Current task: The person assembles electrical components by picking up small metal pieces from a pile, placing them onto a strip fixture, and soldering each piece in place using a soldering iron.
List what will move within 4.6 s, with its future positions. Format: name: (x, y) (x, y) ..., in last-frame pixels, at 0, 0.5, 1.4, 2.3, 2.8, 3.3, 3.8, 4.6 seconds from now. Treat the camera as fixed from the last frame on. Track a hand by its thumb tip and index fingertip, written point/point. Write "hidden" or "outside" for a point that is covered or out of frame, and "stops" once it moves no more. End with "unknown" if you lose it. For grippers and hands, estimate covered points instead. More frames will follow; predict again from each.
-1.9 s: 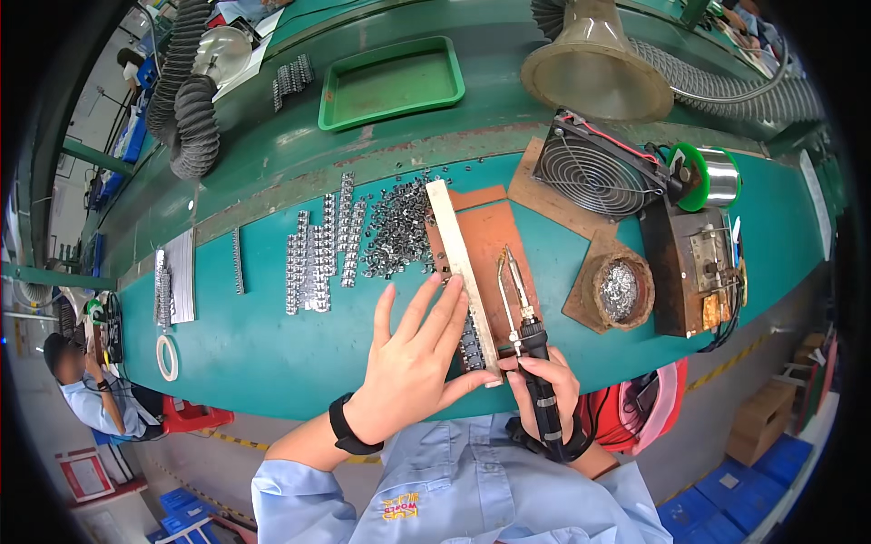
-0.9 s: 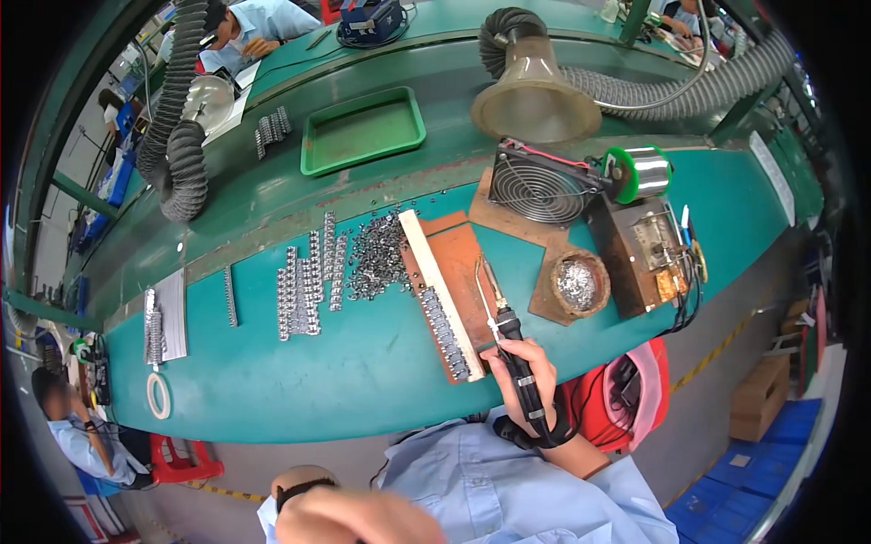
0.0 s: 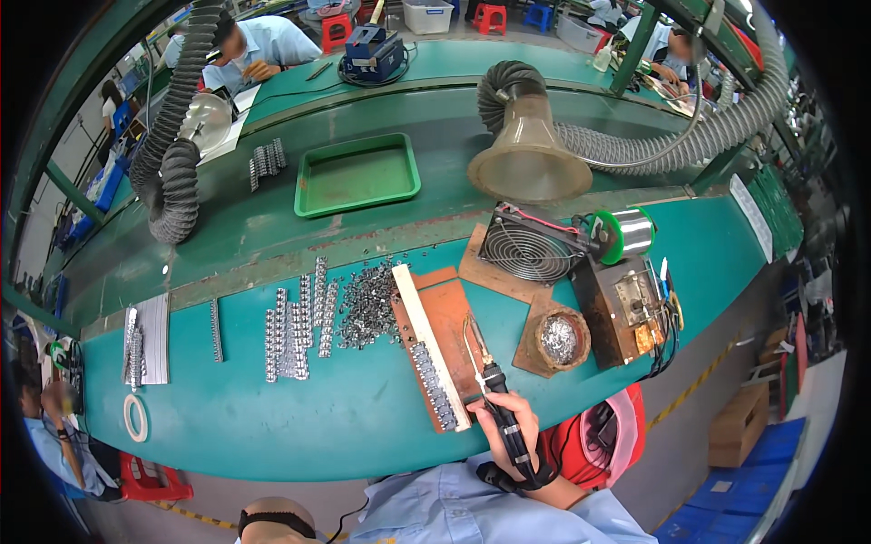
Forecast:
black-handled soldering iron: (497, 389) (517, 386) (520, 385) (519, 385) (520, 379) (518, 381) (516, 385) (480, 401)
left hand: outside (335, 350)/(331, 330) (371, 368)/(372, 360) (390, 359)/(395, 351) (398, 361)/(405, 356) (404, 360)/(402, 352) stops
right hand: (481, 410)/(492, 395) (496, 410)/(508, 396) (504, 410)/(514, 394) (502, 411)/(514, 395) (503, 409)/(517, 391) (500, 414)/(515, 394) (508, 428)/(531, 388) (486, 434)/(496, 398)

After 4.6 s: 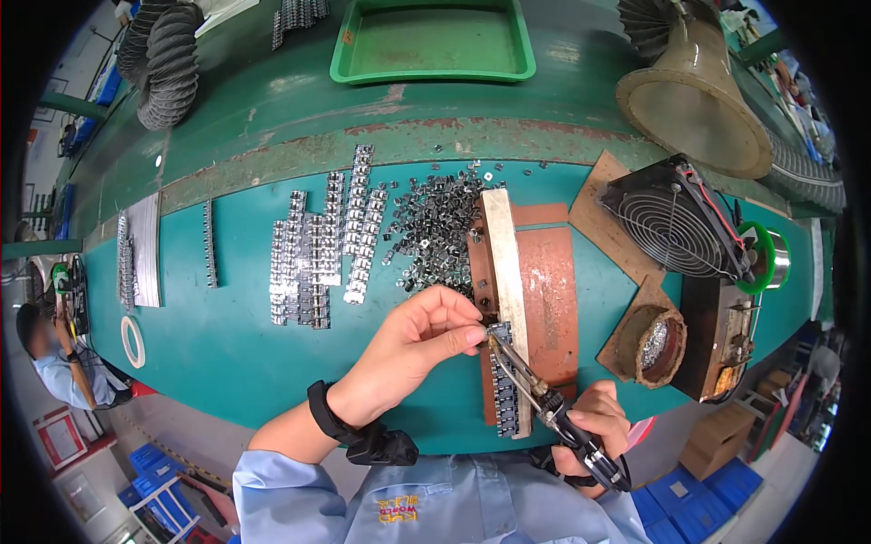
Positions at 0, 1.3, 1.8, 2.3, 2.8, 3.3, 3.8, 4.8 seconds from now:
black-handled soldering iron: (551, 408) (553, 409) (577, 401) (585, 396) (584, 399) (581, 398) (578, 402) (569, 416)
small metal piece: hidden hidden hidden hidden (417, 304) (475, 347) (484, 344) (484, 342)
left hand: (479, 333)/(475, 320) (480, 333)/(476, 322) (478, 333)/(476, 321) (390, 308)/(387, 299) (404, 305)/(402, 296) (465, 347)/(466, 334) (471, 344)/(467, 331) (472, 341)/(467, 330)
right hand: (544, 449)/(573, 414) (550, 450)/(574, 416) (563, 450)/(594, 411) (572, 440)/(600, 403) (570, 438)/(600, 403) (568, 450)/(597, 407) (564, 440)/(597, 408) (561, 448)/(589, 421)

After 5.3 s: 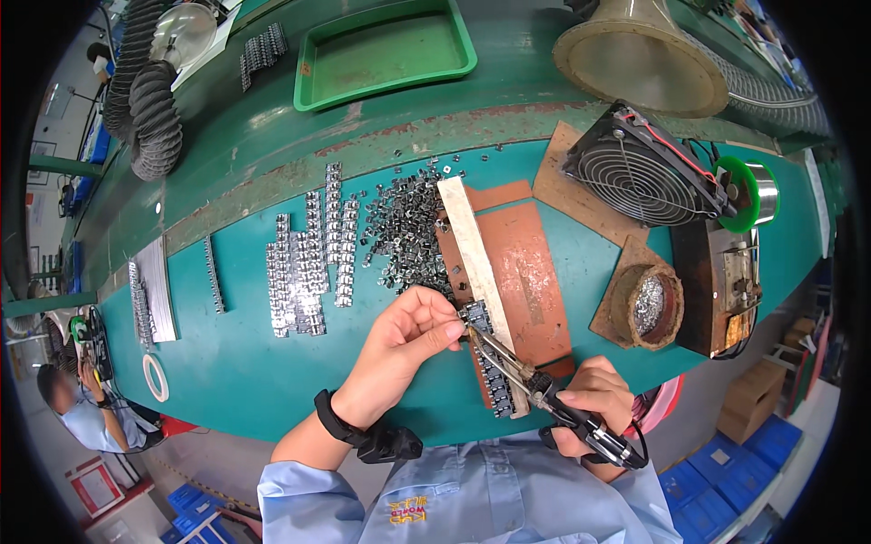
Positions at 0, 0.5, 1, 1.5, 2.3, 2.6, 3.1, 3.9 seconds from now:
black-handled soldering iron: (547, 392) (550, 391) (548, 394) (575, 376) (588, 370) (586, 369) (582, 374) (579, 379)
small metal piece: hidden hidden hidden hidden (412, 303) (438, 319) (468, 341) (471, 340)
right hand: (549, 424)/(564, 394) (552, 424)/(568, 395) (553, 427)/(568, 398) (567, 423)/(596, 380) (571, 420)/(618, 370) (571, 414)/(615, 371) (573, 427)/(612, 375) (571, 424)/(605, 381)

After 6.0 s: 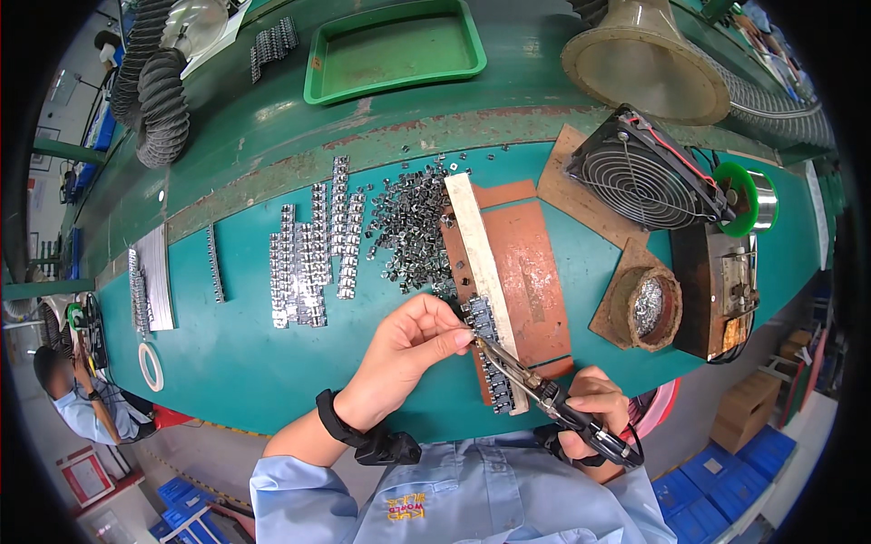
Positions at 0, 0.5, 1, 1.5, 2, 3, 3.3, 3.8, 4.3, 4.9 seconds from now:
black-handled soldering iron: (551, 398) (580, 380) (577, 378) (582, 370) (581, 365) (585, 361) (587, 360) (581, 353) (580, 363) (567, 356)
small metal piece: hidden hidden hidden hidden hidden hidden (432, 312) (448, 326) (465, 349) (467, 350)
left hand: (464, 335)/(457, 326) (465, 335)/(457, 327) (452, 322)/(453, 317) (376, 287)/(369, 278) (411, 298)/(404, 293) (406, 299)/(406, 294) (426, 316)/(424, 310) (442, 334)/(443, 322) (453, 352)/(460, 341) (454, 352)/(456, 341)
right hand: (555, 431)/(575, 401) (572, 431)/(596, 391) (571, 430)/(596, 388) (570, 410)/(613, 380) (568, 390)/(605, 371) (576, 394)/(608, 363) (579, 394)/(610, 363) (576, 383)/(605, 360) (567, 397)/(599, 368) (549, 386)/(591, 372)

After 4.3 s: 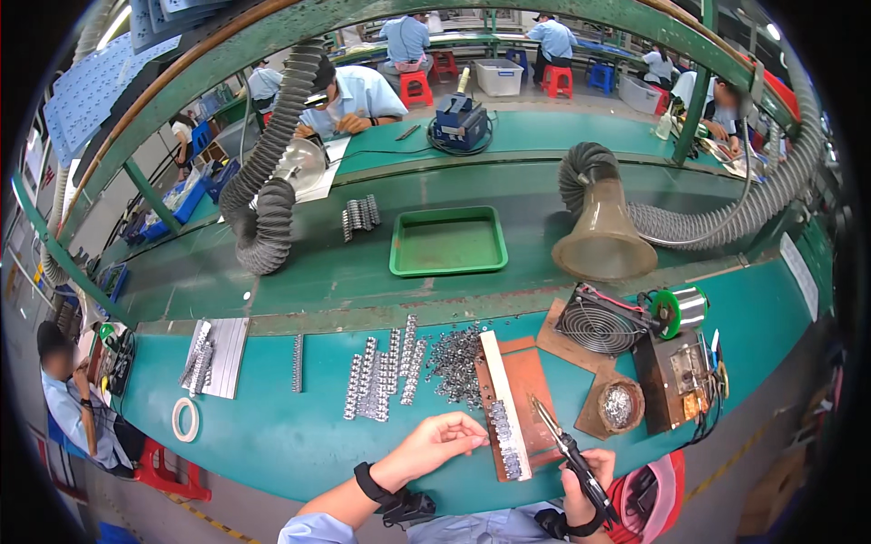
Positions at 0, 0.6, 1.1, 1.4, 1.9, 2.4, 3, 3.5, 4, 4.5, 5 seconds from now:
black-handled soldering iron: (570, 452) (561, 450) (564, 449) (573, 442) (579, 442) (571, 449) (564, 459) (557, 459) (557, 460) (558, 478) (551, 479)
left hand: (479, 440)/(483, 436) (480, 440)/(481, 435) (483, 438)/(481, 434) (473, 426)/(471, 423) (483, 432)/(482, 430) (483, 441)/(478, 435) (483, 437)/(477, 426) (485, 438)/(477, 427) unknown
right hand: (562, 475)/(586, 455) (549, 475)/(580, 459) (550, 474)/(580, 460) (567, 461)/(584, 446) (575, 461)/(592, 441) (564, 473)/(592, 460) (556, 485)/(589, 466) (548, 489)/(586, 467) (547, 489)/(585, 467) (555, 508)/(588, 481) (550, 509)/(582, 482)

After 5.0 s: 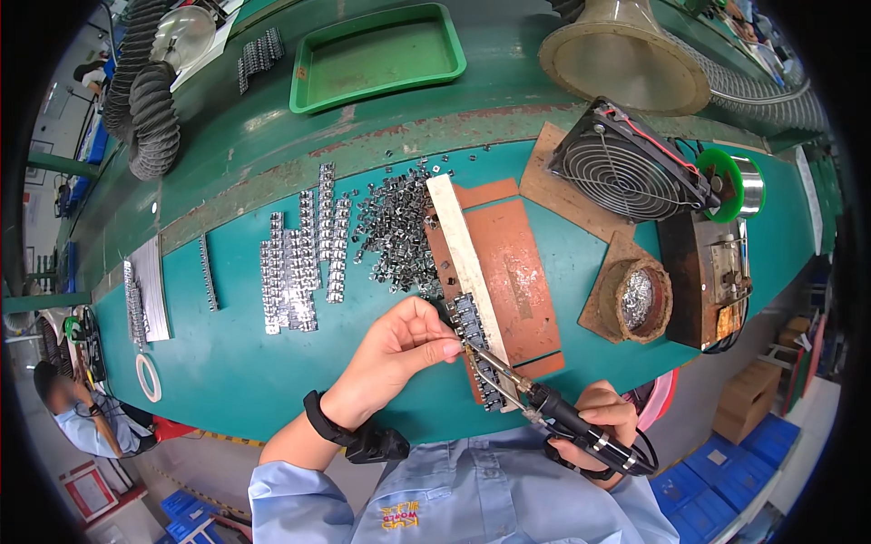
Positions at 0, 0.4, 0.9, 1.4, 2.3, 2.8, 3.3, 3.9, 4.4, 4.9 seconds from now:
black-handled soldering iron: (544, 404) (547, 399) (547, 402) (579, 379) (576, 360) (576, 359) (574, 360) (574, 362) (570, 362) (572, 376)
small metal piece: hidden hidden hidden hidden (396, 296) (454, 352) (465, 354) stops
left hand: (454, 346)/(437, 332) (451, 346)/(436, 334) (453, 343)/(437, 334) (453, 344)/(436, 334) (389, 301)/(382, 293) (443, 355)/(434, 346) (456, 356)/(445, 346) unknown
right hand: (543, 444)/(585, 416) (547, 441)/(590, 412) (547, 443)/(588, 417) (563, 419)/(609, 392) (566, 402)/(605, 375) (562, 397)/(603, 377) (561, 397)/(602, 379) (557, 398)/(601, 380) (557, 399)/(600, 381) (560, 411)/(603, 390)

